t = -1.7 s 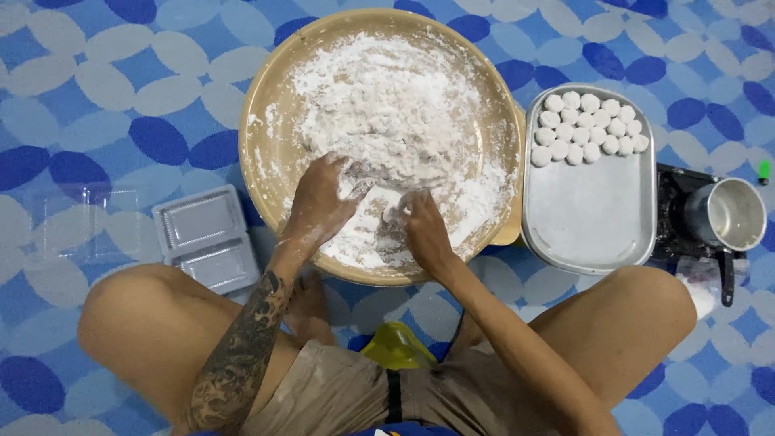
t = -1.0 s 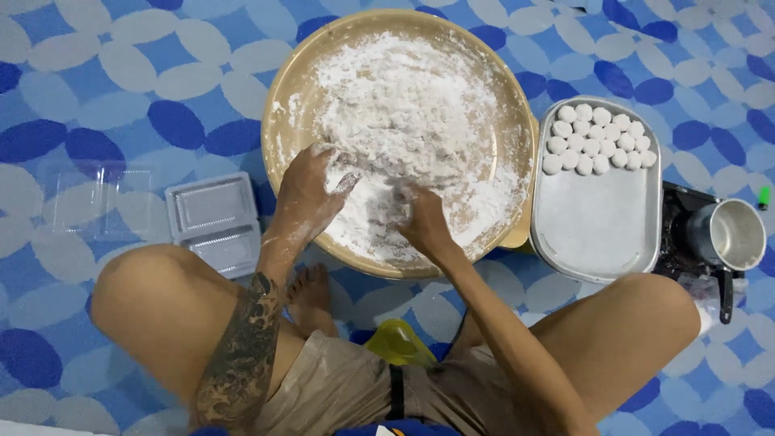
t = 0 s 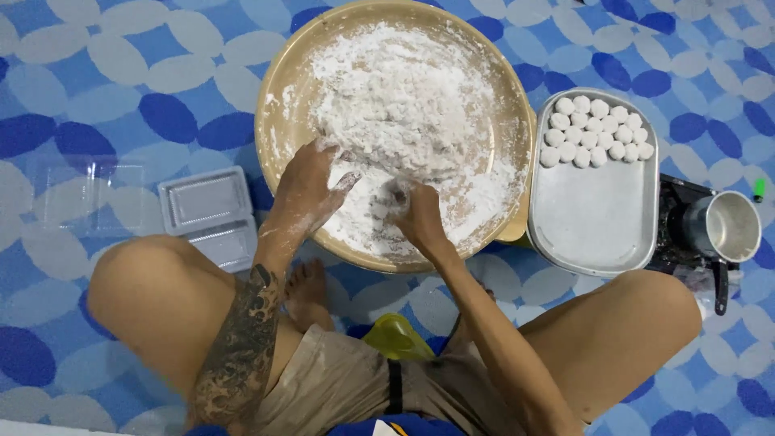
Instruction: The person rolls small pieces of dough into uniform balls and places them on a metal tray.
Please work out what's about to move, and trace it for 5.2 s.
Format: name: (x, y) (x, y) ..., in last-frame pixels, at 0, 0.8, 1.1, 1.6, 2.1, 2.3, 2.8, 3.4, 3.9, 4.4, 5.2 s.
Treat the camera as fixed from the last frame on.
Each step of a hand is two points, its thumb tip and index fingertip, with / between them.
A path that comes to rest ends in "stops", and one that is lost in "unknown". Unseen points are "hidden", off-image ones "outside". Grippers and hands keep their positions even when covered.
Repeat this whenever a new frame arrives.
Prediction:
left hand: (355, 176)/(343, 158) (359, 186)/(354, 168) (356, 185)/(346, 162) (362, 187)/(359, 171) (361, 181)/(360, 167) (359, 183)/(358, 166) (351, 182)/(347, 165) (354, 181)/(346, 164) (349, 180)/(344, 164) (345, 182)/(338, 163) (352, 187)/(348, 170)
right hand: (391, 211)/(387, 198) (398, 199)/(392, 198) (398, 199)/(389, 204) (404, 215)/(403, 189) (399, 201)/(393, 196) (408, 197)/(400, 195) (410, 218)/(399, 199) (402, 197)/(389, 198) (406, 191)/(397, 189) (396, 211)/(393, 205) (412, 204)/(399, 209)

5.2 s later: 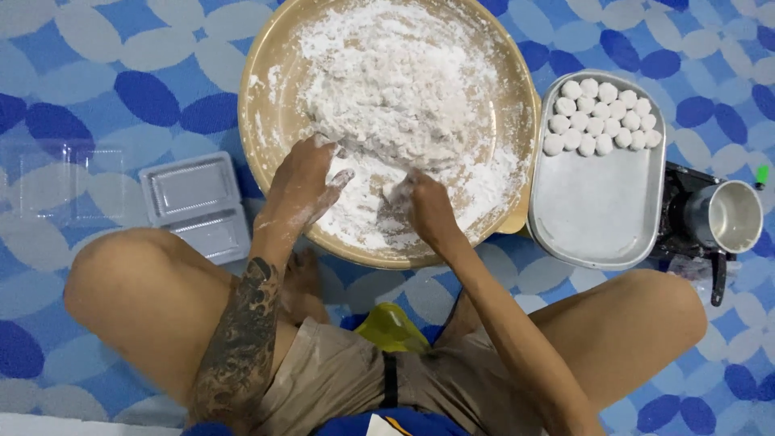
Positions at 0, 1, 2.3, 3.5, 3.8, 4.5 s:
small white dough ball: (394, 191) hidden (396, 165) (421, 165) (435, 173) (443, 173)
left hand: (346, 179)/(341, 161) (336, 176)/(329, 159) (395, 176)/(388, 163) (415, 178)/(406, 154) (404, 190)/(400, 167) (412, 185)/(407, 171)
right hand: (409, 196)/(396, 202) (393, 201)/(384, 203) (464, 190)/(487, 142) (509, 223)/(516, 202) (441, 188)/(450, 171) (454, 193)/(464, 180)

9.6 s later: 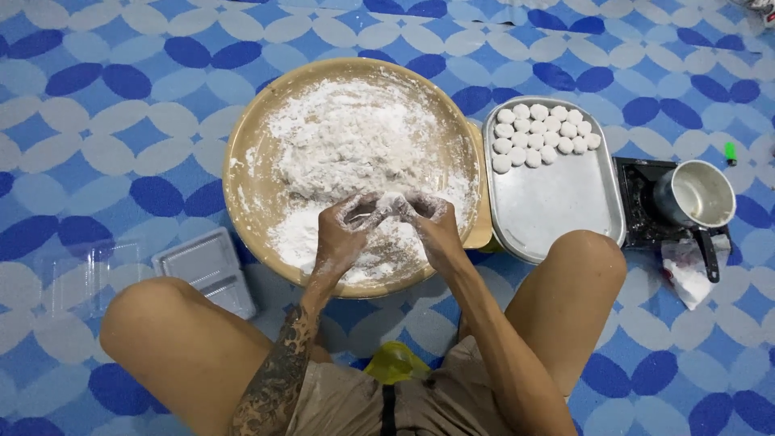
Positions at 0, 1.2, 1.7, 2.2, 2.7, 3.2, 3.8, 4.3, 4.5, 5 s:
left hand: (371, 221)/(361, 203) (365, 219)/(355, 203) (370, 214)/(359, 197) (368, 217)/(357, 202) (366, 205)/(359, 192) (364, 212)/(354, 198) (367, 220)/(359, 207) (369, 213)/(361, 206) stops

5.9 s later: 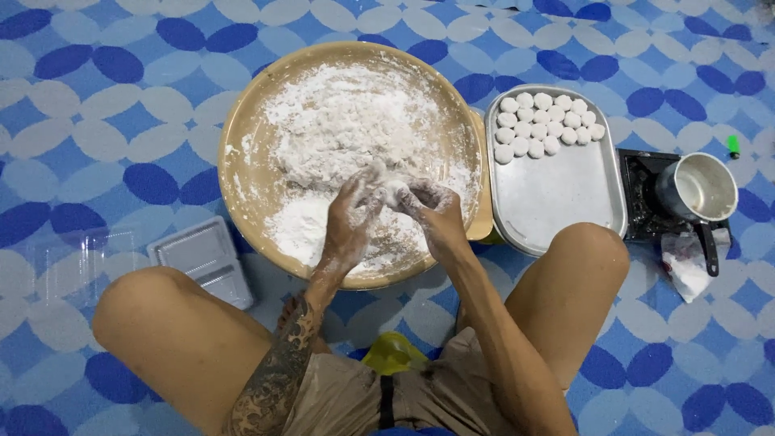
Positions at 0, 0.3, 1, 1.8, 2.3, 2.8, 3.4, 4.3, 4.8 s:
left hand: (383, 196)/(377, 174) (386, 201)/(378, 161) (350, 187)/(354, 163) (391, 213)/(379, 199) (372, 203)/(363, 190) (376, 208)/(366, 192) (376, 209)/(369, 193) (376, 214)/(366, 189) (379, 209)/(373, 189)
right hand: (409, 195)/(413, 193) (413, 195)/(422, 185) (425, 205)/(434, 193) (424, 197)/(427, 198) (423, 199)/(426, 193) (419, 196)/(420, 190) (405, 201)/(409, 193) (418, 208)/(423, 198) (418, 206)/(424, 194)

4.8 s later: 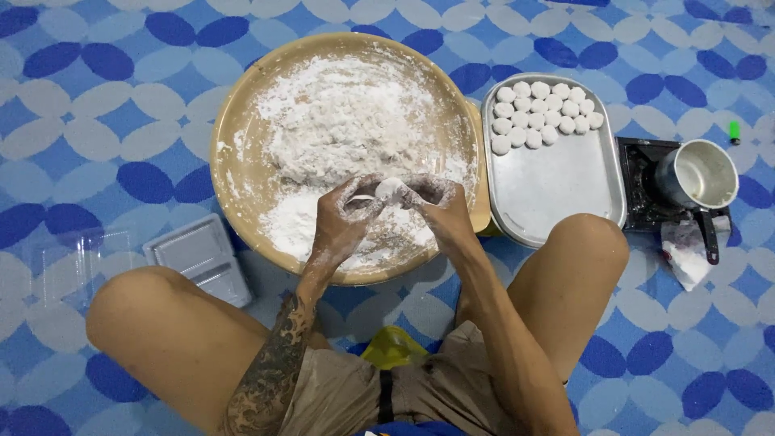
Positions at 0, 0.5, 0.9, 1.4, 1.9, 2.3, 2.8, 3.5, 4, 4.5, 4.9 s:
small white dough ball: (390, 190) (392, 187) (403, 175) (409, 179) (411, 185) (433, 181) (528, 172) (572, 143) (563, 141) (552, 139) (552, 139)
left hand: (373, 203)/(367, 183) (367, 203)/(356, 182) (340, 195)/(344, 180) (350, 192)/(353, 179) (370, 202)/(358, 176) (384, 204)/(380, 177) (527, 173)/(523, 162) (551, 166)/(558, 152) (455, 152)/(451, 129) (287, 202)/(268, 152) (287, 179)/(279, 147)
right hand: (413, 199)/(419, 187) (404, 196)/(411, 179) (425, 192)/(429, 183) (411, 188)/(420, 171) (423, 198)/(431, 180) (439, 181)/(442, 175) (536, 167)/(536, 169) (579, 141)/(586, 140) (563, 111)/(570, 107) (381, 184)/(367, 165) (354, 186)/(338, 166)

